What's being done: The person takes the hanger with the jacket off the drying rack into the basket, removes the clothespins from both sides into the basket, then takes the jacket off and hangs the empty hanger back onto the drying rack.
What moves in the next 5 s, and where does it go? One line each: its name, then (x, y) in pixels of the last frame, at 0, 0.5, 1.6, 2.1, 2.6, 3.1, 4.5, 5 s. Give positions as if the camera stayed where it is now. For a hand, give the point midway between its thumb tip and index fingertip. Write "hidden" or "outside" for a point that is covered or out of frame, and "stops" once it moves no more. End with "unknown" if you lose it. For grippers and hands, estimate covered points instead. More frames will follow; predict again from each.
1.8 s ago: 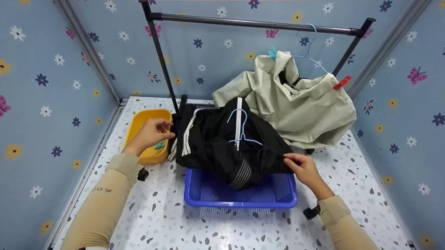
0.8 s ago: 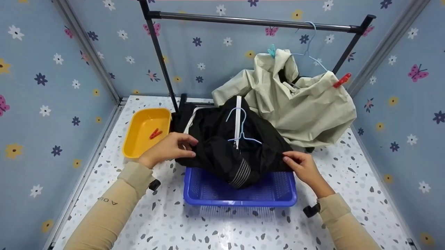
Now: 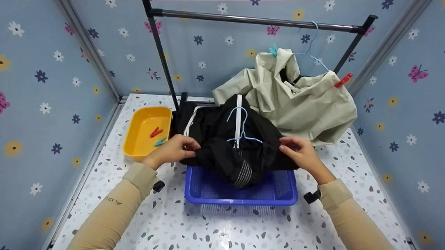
light blue wire hanger: (241, 137) (241, 137) (241, 137) (246, 134) (256, 129) (263, 127) (258, 109) (240, 96)
right hand: (275, 141) (260, 128) (237, 134) (243, 130) (254, 124) (263, 122) (265, 98) (246, 85)

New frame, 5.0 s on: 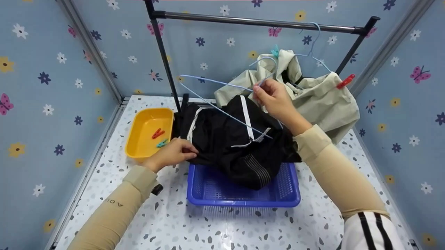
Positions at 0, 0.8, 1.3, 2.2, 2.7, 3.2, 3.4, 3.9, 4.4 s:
light blue wire hanger: (242, 97) (231, 83) (238, 83) (250, 64) (252, 52) (249, 59) (247, 64) (252, 65) (252, 65)
right hand: (249, 87) (234, 68) (240, 69) (252, 50) (253, 38) (250, 45) (249, 50) (250, 57) (256, 72)

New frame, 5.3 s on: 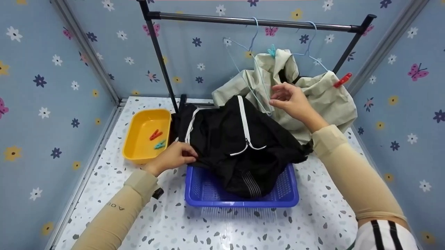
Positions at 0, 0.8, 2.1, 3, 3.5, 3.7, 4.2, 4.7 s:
left hand: (192, 156) (192, 156) (200, 156) (213, 168) (203, 136) (195, 125) (183, 118) (186, 123)
right hand: (266, 94) (279, 118) (265, 156) (252, 175) (263, 142) (270, 133) (278, 132) (275, 135)

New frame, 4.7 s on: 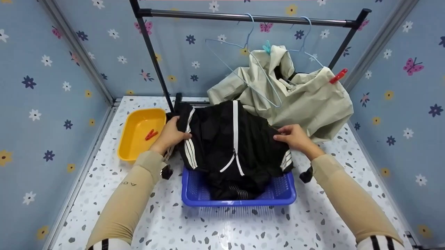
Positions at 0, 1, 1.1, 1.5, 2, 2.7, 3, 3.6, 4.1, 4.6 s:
black jacket with white stripes: (232, 147) (234, 147) (234, 150) (227, 156) (227, 155) (228, 155) (228, 156) (226, 155) (224, 147) (228, 154)
left hand: (182, 123) (200, 109) (207, 117) (222, 156) (219, 156) (186, 115) (184, 117) (181, 116) (185, 99) (210, 131)
right hand: (271, 133) (260, 123) (257, 130) (247, 159) (246, 168) (241, 146) (236, 126) (234, 122) (239, 113) (248, 145)

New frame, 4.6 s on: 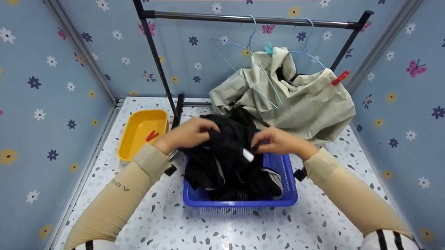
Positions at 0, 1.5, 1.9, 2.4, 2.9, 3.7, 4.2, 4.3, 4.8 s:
black jacket with white stripes: (229, 155) (228, 157) (228, 157) (226, 152) (230, 160) (233, 165) stops
left hand: (212, 131) (176, 139) (173, 133) (179, 115) (209, 131) (222, 161) (218, 164) (218, 168) (223, 177)
right hand: (249, 146) (242, 122) (244, 130) (244, 120) (244, 141) (247, 164) (237, 166) (237, 170) (239, 179)

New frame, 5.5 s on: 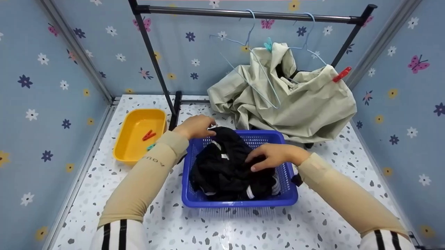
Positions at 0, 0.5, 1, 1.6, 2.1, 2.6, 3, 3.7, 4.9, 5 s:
left hand: (210, 128) (215, 114) (226, 147) (222, 183) (223, 174) (209, 144) (196, 129) (191, 130) stops
right hand: (244, 163) (251, 155) (248, 147) (252, 181) (252, 171) (259, 140) (273, 120) (321, 87) (336, 80) (335, 80)

